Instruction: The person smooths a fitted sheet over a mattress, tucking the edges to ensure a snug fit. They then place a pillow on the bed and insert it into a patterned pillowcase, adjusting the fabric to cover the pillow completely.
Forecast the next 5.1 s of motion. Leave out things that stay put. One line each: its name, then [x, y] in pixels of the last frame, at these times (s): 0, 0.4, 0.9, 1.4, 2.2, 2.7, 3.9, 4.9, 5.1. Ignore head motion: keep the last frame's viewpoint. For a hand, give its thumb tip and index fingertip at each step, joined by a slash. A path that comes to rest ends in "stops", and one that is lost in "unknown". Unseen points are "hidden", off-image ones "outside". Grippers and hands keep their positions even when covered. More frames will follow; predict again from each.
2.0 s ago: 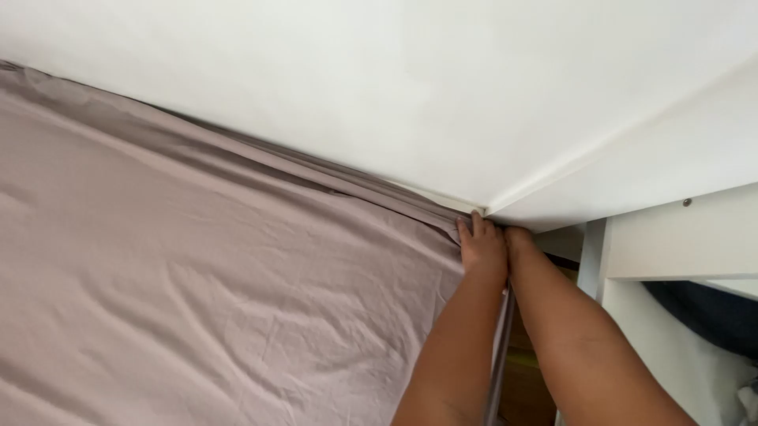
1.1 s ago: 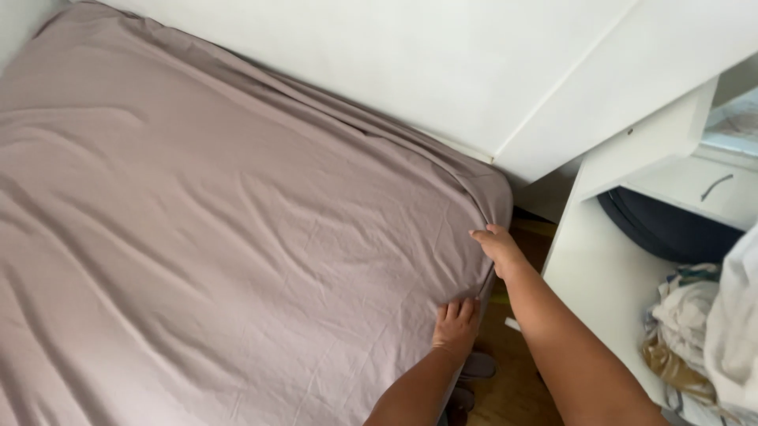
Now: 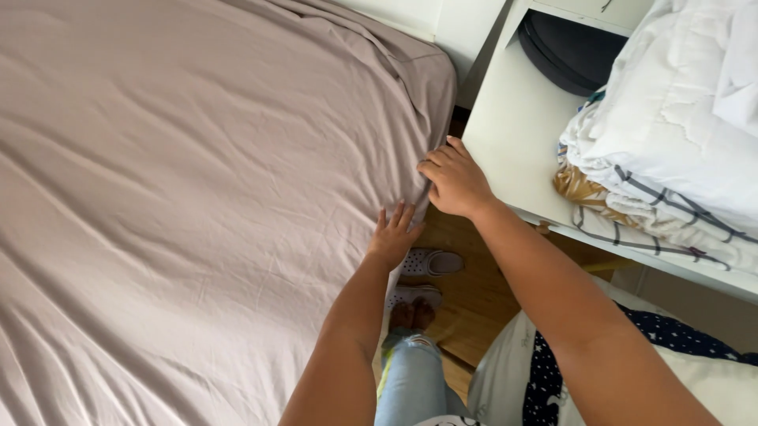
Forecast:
mauve fitted sheet: [178, 225] [155, 205] [128, 173] [116, 175] [101, 117] [115, 97] [136, 97] [130, 73] [142, 75]
left hand: [406, 240]/[424, 222] [401, 254]/[405, 237] [405, 255]/[412, 243] [387, 237]/[401, 228] [358, 152]/[370, 136] [376, 71]/[365, 39] [385, 53]/[379, 35] [368, 50]/[364, 29] [373, 49]/[368, 27]
right hand: [436, 186]/[422, 168] [405, 210]/[406, 190] [419, 166]/[410, 182] [410, 148]/[441, 148] [375, 62]/[381, 49] [366, 44]/[409, 33] [399, 29]/[410, 46] [404, 50]/[409, 55] [411, 56]/[416, 61]

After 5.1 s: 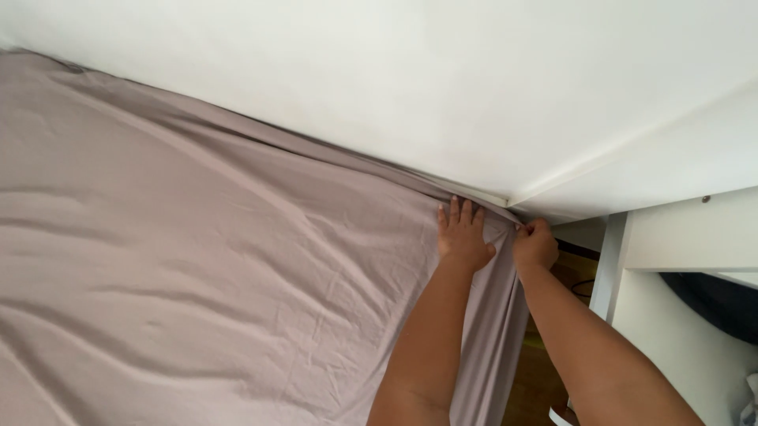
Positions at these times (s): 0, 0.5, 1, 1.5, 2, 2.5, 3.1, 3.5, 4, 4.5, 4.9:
mauve fitted sheet: [195, 272] [185, 281] [199, 289] [220, 285] [198, 283] [213, 280] [226, 274] [222, 288] [184, 356] outside outside
left hand: [490, 248]/[479, 207] [495, 248]/[482, 209] [518, 255]/[499, 213] [521, 250]/[504, 212] [518, 262]/[516, 220] [518, 272]/[514, 218] [529, 278]/[525, 220] [518, 302]/[530, 292] [527, 402]/[537, 365] outside outside
right hand: [520, 226]/[526, 231] [524, 225]/[533, 230] [537, 234]/[542, 238] [547, 231]/[546, 246] [545, 234]/[544, 235] [544, 240]/[540, 238] [532, 236]/[538, 234] [524, 232]/[537, 229] [524, 252]/[549, 246] [534, 412]/[530, 384] outside

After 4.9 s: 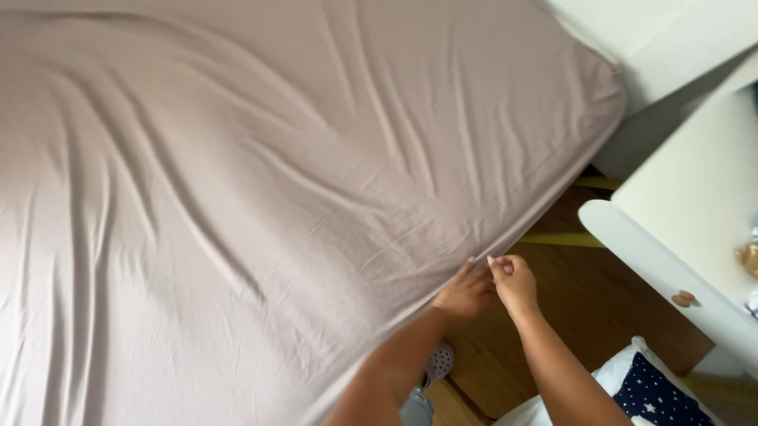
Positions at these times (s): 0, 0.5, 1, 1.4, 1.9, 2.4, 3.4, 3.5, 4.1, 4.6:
mauve fitted sheet: [249, 172] [216, 183] [178, 186] [144, 187] [153, 197] [169, 193] [96, 266] [92, 271] [101, 291] [141, 291]
left hand: [476, 305]/[484, 289] [371, 365]/[362, 303] [269, 388]/[236, 328] [277, 402]/[261, 349] [189, 330]/[152, 290] [172, 330]/[145, 310] [117, 415]/[101, 389] [116, 420]/[99, 393] outside outside
right hand: [488, 262]/[495, 266] [455, 290]/[462, 290] [379, 317]/[386, 321] [333, 321]/[350, 326] [337, 326]/[344, 326] [313, 346]/[321, 334] outside outside outside/[283, 421] outside/[320, 418]

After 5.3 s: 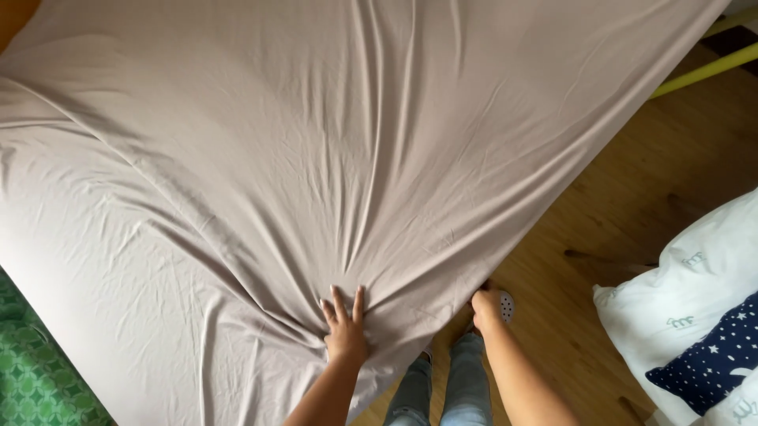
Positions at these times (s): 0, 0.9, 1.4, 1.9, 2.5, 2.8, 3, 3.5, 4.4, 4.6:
mauve fitted sheet: [314, 136] [295, 133] [288, 140] [298, 128] [312, 137] [302, 138] [283, 131] [256, 165] stops
left hand: [357, 341]/[359, 289] [243, 262]/[229, 234] [208, 271]/[205, 284] [217, 287]/[187, 269] [296, 244]/[280, 209] [308, 250]/[300, 205] [329, 272]/[329, 228] [287, 359]/[272, 323] outside outside
right hand: [474, 283]/[479, 274] [470, 278]/[471, 271] [473, 274]/[476, 269] [492, 263]/[466, 261] [514, 262]/[489, 260] [500, 267]/[498, 269] [491, 278]/[495, 276] [508, 353]/[506, 342] outside outside

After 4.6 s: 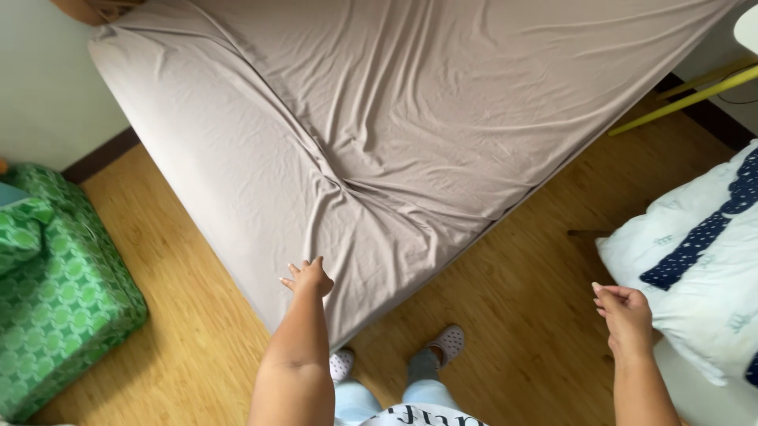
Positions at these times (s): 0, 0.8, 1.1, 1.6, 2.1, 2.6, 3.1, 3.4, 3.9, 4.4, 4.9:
mauve fitted sheet: [379, 83] [379, 83] [379, 83] [379, 83] [379, 83] [379, 83] [314, 130] [295, 120] [299, 94] [309, 102] [304, 90]
left hand: [317, 283]/[319, 258] [242, 282]/[249, 285] [228, 286]/[226, 289] [133, 201]/[137, 200] [85, 192]/[106, 188] [129, 172]/[149, 170] [178, 144]/[205, 145] [203, 133]/[222, 129] [180, 129]/[184, 130] [180, 105]/[187, 106] [158, 90]/[184, 84]
right hand: [596, 286]/[605, 290] [447, 321]/[449, 319] [430, 318]/[433, 319] [400, 315]/[404, 316] [261, 260]/[294, 248] [278, 211]/[305, 210] [254, 207]/[262, 200] [244, 197]/[246, 190] [215, 208]/[218, 207] [254, 243]/[266, 238] [237, 232]/[244, 234]

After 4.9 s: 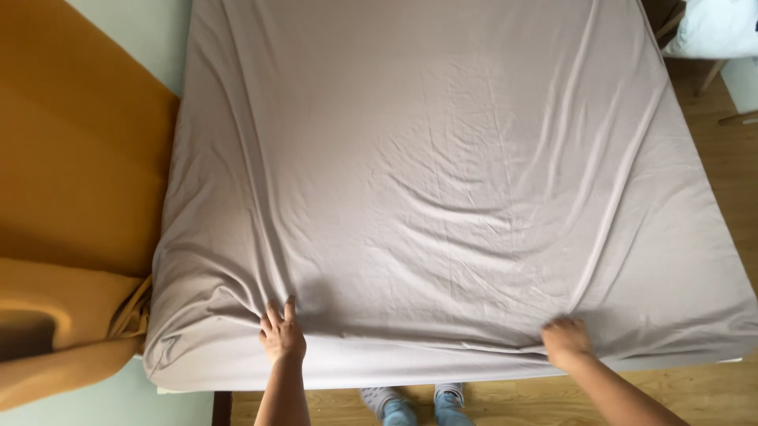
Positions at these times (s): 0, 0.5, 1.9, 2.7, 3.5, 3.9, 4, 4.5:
mauve fitted sheet: [432, 148] [405, 200] [364, 226] [371, 234] [387, 214] [419, 202] [420, 190] [507, 224]
left hand: [282, 334]/[288, 296] [257, 349]/[261, 323] [235, 363]/[225, 349] [222, 370]/[214, 362] [307, 391]/[302, 344] [257, 414]/[263, 373] [262, 418]/[262, 381] [460, 374]/[461, 356]
right hand: [553, 337]/[547, 330] [351, 367]/[342, 339] outside/[309, 423] [375, 406]/[372, 389] [479, 371]/[476, 372] [528, 360]/[526, 362] [524, 365]/[521, 368] [660, 365]/[648, 367]

